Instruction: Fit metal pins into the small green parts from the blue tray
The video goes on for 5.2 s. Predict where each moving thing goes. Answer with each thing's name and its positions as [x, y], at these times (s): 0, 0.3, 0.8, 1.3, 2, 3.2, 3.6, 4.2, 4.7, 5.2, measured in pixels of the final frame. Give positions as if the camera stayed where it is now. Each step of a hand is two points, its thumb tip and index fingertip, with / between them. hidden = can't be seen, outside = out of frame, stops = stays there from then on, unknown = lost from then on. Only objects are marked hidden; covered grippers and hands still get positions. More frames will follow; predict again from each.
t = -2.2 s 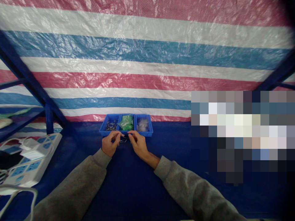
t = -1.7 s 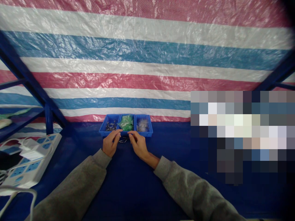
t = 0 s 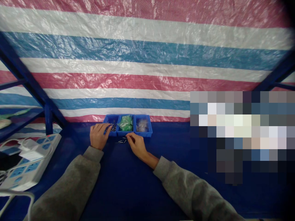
left hand: [111, 128]/[111, 126] [123, 142]/[123, 140] [122, 142]/[122, 142] [122, 142]/[124, 141] [122, 141]/[125, 139] [122, 136]/[121, 136] [120, 136]/[121, 138] [121, 137]/[121, 138] [120, 136]/[121, 139] [121, 137]/[122, 135]

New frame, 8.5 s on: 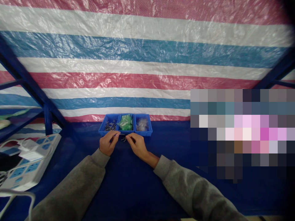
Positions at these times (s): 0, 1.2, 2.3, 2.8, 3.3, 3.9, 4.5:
left hand: [118, 136]/[120, 134] [118, 135]/[121, 130] [120, 136]/[122, 134] [120, 137]/[122, 133] [121, 137]/[122, 136] [121, 137]/[121, 142] [121, 137]/[119, 145]

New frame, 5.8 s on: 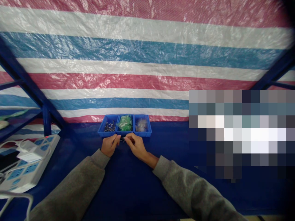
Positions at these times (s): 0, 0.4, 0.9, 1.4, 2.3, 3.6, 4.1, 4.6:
left hand: [120, 137]/[119, 145] [121, 138]/[121, 142] [122, 138]/[120, 144] [121, 138]/[118, 147] [118, 137]/[122, 133] [121, 137]/[121, 137] [121, 137]/[123, 135] [118, 136]/[120, 135]

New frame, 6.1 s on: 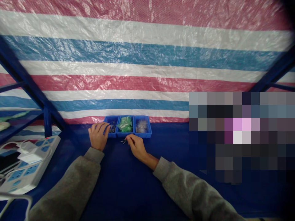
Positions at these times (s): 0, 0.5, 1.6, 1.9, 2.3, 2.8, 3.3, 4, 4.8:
left hand: [110, 128]/[109, 125] [124, 143]/[123, 141] [123, 140]/[122, 140] [123, 140]/[123, 140] [121, 139]/[123, 137] [120, 139]/[122, 138] stops

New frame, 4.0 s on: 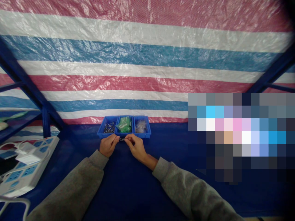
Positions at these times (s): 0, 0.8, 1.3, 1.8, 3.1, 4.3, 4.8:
left hand: [118, 138]/[119, 142] [119, 139]/[119, 140] [120, 140]/[121, 138] [119, 138]/[119, 140] [119, 138]/[119, 136] stops

